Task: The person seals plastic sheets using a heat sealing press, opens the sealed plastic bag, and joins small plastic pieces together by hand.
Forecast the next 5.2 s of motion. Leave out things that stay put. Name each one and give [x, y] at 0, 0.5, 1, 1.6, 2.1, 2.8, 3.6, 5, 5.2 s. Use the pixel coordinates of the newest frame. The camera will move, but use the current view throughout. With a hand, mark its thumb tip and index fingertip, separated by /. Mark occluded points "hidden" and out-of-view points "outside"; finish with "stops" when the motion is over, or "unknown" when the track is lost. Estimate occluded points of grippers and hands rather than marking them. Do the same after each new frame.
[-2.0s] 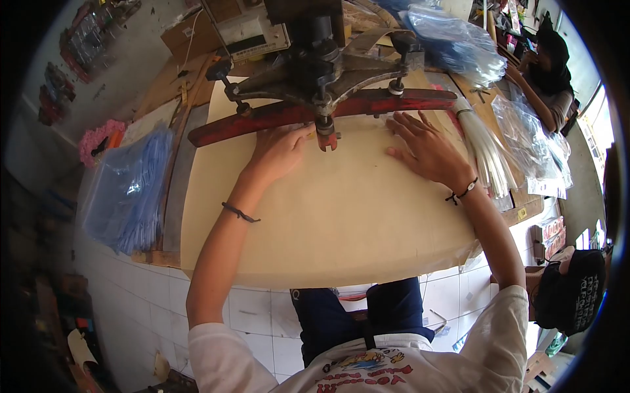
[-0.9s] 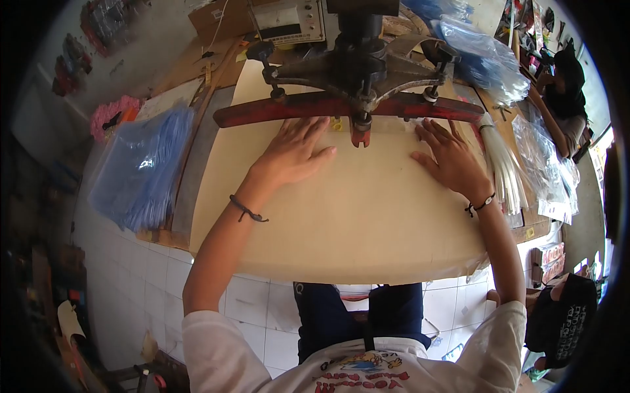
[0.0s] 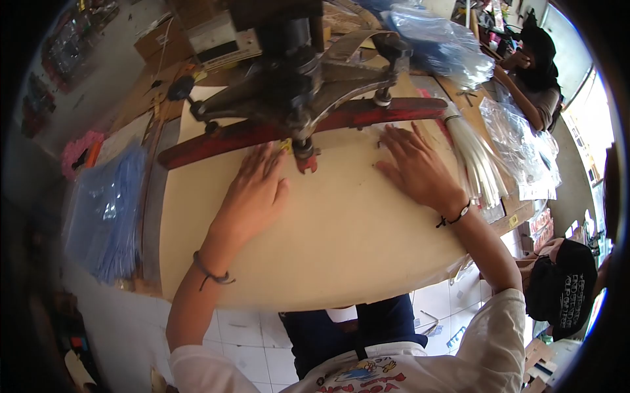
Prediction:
left hand: [282, 180]/[277, 153] [284, 186]/[279, 151] [289, 184]/[281, 149] [284, 184]/[279, 152] [287, 189]/[268, 151] [289, 191]/[259, 155] [288, 192]/[260, 153] [282, 203]/[261, 165] [283, 270]/[268, 225]
right hand: [382, 165]/[387, 137] [382, 163]/[387, 135] [386, 161]/[390, 135] [387, 159]/[387, 138] [387, 159]/[387, 138] [390, 159]/[388, 139] [383, 164]/[385, 143] [403, 197]/[401, 172] [456, 209]/[454, 193]

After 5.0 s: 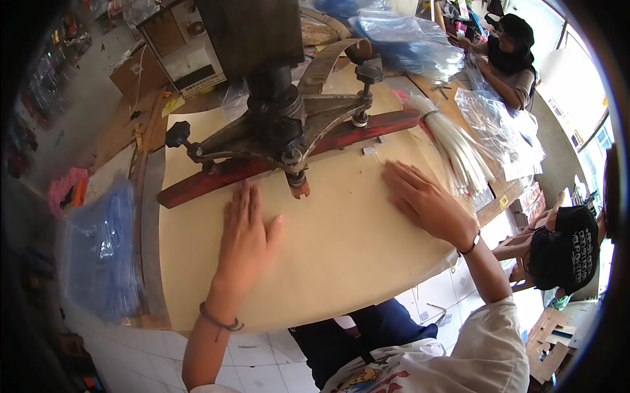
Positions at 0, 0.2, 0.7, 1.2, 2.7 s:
clear narrow plastic strip: hidden hidden hidden [479, 179] [512, 224]
left hand: [278, 221]/[252, 187] [289, 286]/[268, 245] [269, 312]/[263, 285] [280, 316]/[265, 292] [279, 315]/[268, 292]
right hand: [393, 200]/[388, 176] [446, 202]/[441, 187] [477, 181]/[479, 170] [484, 176]/[482, 173] [525, 231]/[526, 227]

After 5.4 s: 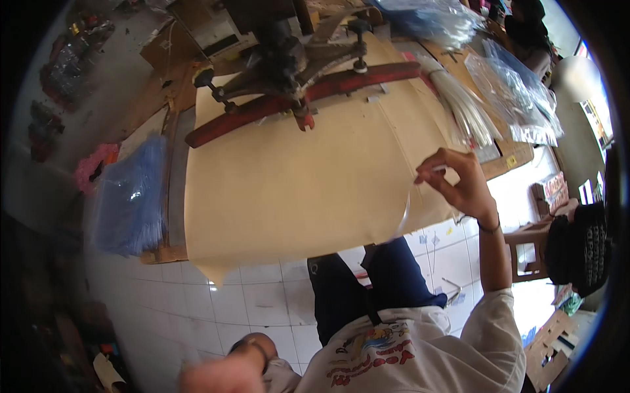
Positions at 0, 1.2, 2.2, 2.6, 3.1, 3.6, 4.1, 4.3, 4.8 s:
clear narrow plastic strip: [407, 206] [337, 136] [337, 137] [337, 135] [342, 125] [341, 125] hidden hidden hidden
left hand: outside [280, 146]/[285, 136] [281, 141]/[288, 129] stops
right hand: [423, 175]/[422, 172] [366, 120]/[356, 113] [363, 120]/[356, 114] [363, 117]/[355, 111] [364, 115]/[356, 105] stops

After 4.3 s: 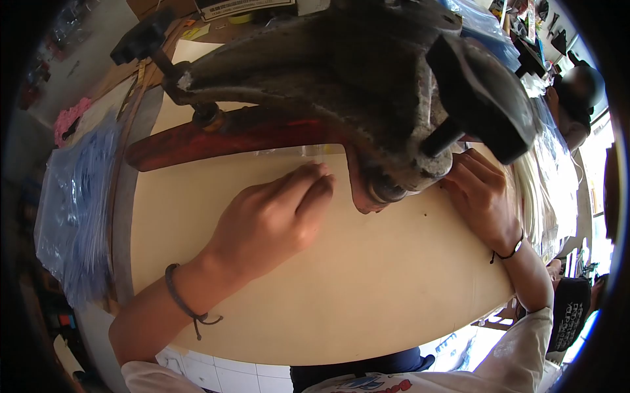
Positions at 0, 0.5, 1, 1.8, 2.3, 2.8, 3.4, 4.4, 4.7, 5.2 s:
left hand: [301, 198]/[318, 183] [306, 195]/[319, 182] [305, 200]/[319, 182] [298, 215]/[316, 192] [361, 320]/[362, 297] [351, 371]/[409, 330] [354, 365]/[415, 337] [347, 338]/[393, 333] [350, 341]/[386, 337] [352, 344]/[377, 340]
right hand: [444, 181]/[438, 165] [444, 179]/[439, 164] [443, 179]/[441, 164] [444, 182]/[443, 170] [452, 227]/[448, 220] [425, 345]/[442, 295] outside outside outside unknown

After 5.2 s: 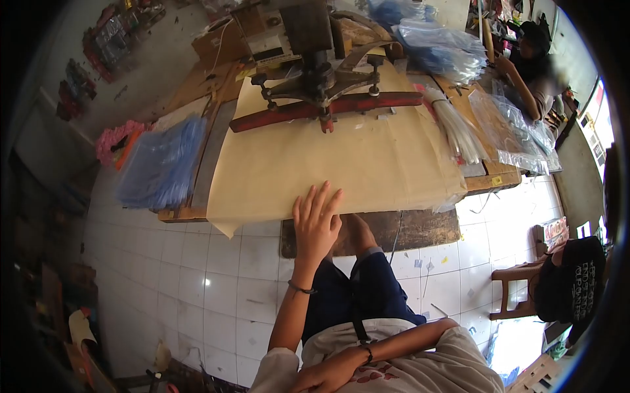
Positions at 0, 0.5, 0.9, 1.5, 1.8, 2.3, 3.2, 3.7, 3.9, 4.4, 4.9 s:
left hand: [333, 214]/[339, 191] [336, 218]/[338, 196] [337, 220]/[338, 199] [337, 218]/[339, 200] [331, 256]/[313, 226] outside outside unknown
right hand: outside [354, 306]/[354, 302] [364, 284]/[364, 270] [360, 268]/[359, 261] [360, 264]/[360, 259] [361, 268]/[358, 266] [360, 278]/[357, 275] unknown

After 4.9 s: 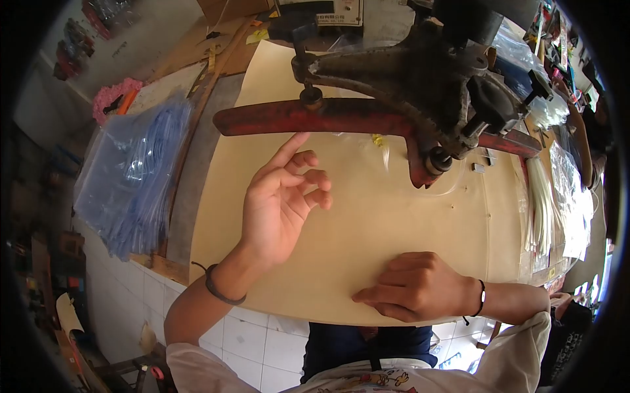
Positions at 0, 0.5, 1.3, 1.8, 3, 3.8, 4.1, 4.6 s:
left hand: [292, 175]/[307, 135] [306, 195]/[298, 137] [330, 210]/[303, 133] [332, 211]/[304, 133] [331, 211]/[309, 135] [303, 133]/[313, 141] stops

